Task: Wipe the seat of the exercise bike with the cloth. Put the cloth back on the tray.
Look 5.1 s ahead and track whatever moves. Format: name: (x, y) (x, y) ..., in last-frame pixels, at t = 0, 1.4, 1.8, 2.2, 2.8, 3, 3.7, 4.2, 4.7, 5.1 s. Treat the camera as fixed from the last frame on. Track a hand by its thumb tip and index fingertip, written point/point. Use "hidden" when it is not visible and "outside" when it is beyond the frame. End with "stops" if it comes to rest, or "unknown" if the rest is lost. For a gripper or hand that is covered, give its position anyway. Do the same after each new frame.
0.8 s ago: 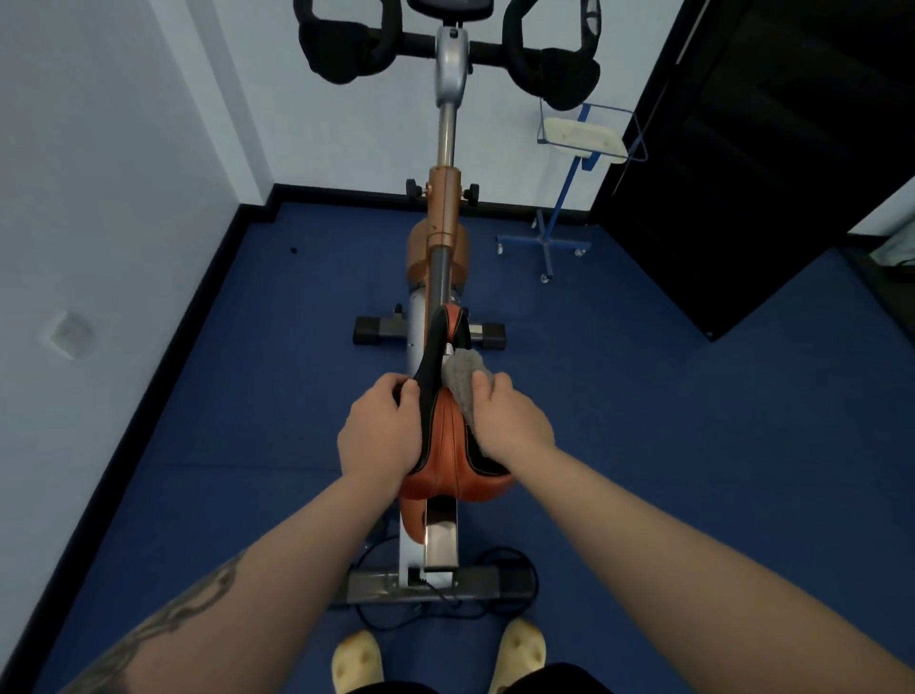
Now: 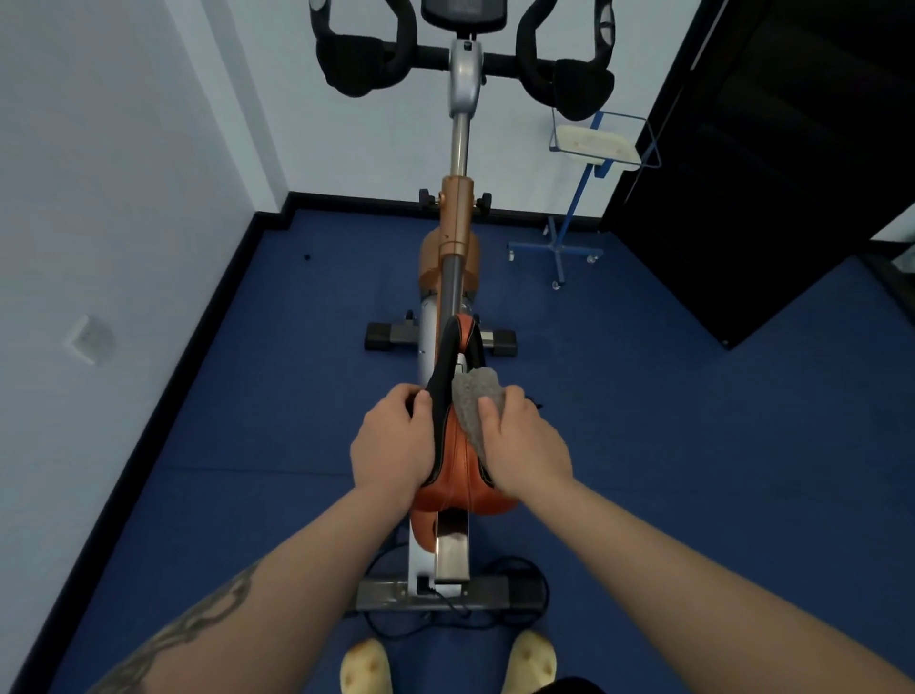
gray cleaning cloth: (478, 399) (473, 384) (439, 325) (417, 427) (484, 449) (487, 447) (514, 456) (905, 583) outside (883, 365)
left hand: (418, 389)/(426, 395) (418, 387)/(425, 390) (375, 394)/(397, 390) (326, 439)/(394, 435) (464, 452)/(477, 411) (451, 450)/(476, 419) (476, 444)/(495, 432) (861, 560)/(867, 540) (838, 463)/(835, 441) (791, 332)/(793, 330)
right hand: (485, 394)/(495, 408) (475, 378)/(492, 394) (438, 322)/(445, 311) (390, 433)/(385, 422) (472, 460)/(476, 397) (488, 483)/(492, 420) (568, 500)/(554, 468) (913, 571)/outside outside (892, 345)/(879, 345)

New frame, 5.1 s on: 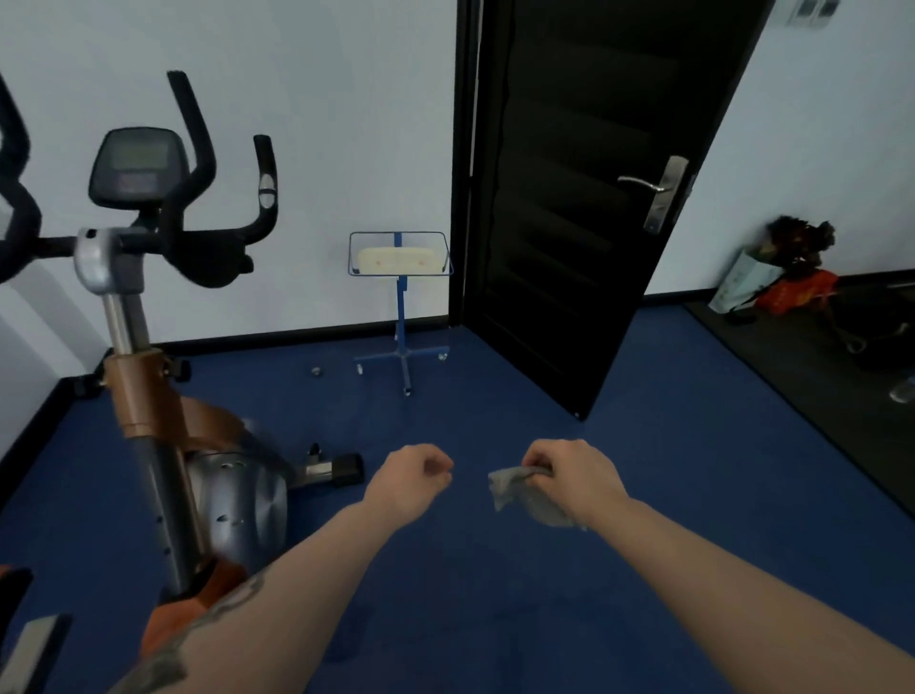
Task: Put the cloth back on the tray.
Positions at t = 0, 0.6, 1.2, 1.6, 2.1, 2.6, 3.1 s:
gray cleaning cloth: (529, 494) (535, 337) (463, 274) (459, 248) (453, 222) (421, 220) (392, 244)
left hand: (446, 472)/(452, 466) (473, 327)/(480, 325) (416, 266)/(422, 268) (430, 246)/(434, 250) (419, 224)/(423, 225) (394, 226)/(398, 225) (377, 242)/(381, 244)
right hand: (533, 469)/(523, 471) (525, 321)/(527, 321) (457, 261)/(459, 260) (456, 238)/(459, 236) (449, 215)/(450, 212) (419, 215)/(420, 214) (398, 238)/(398, 239)

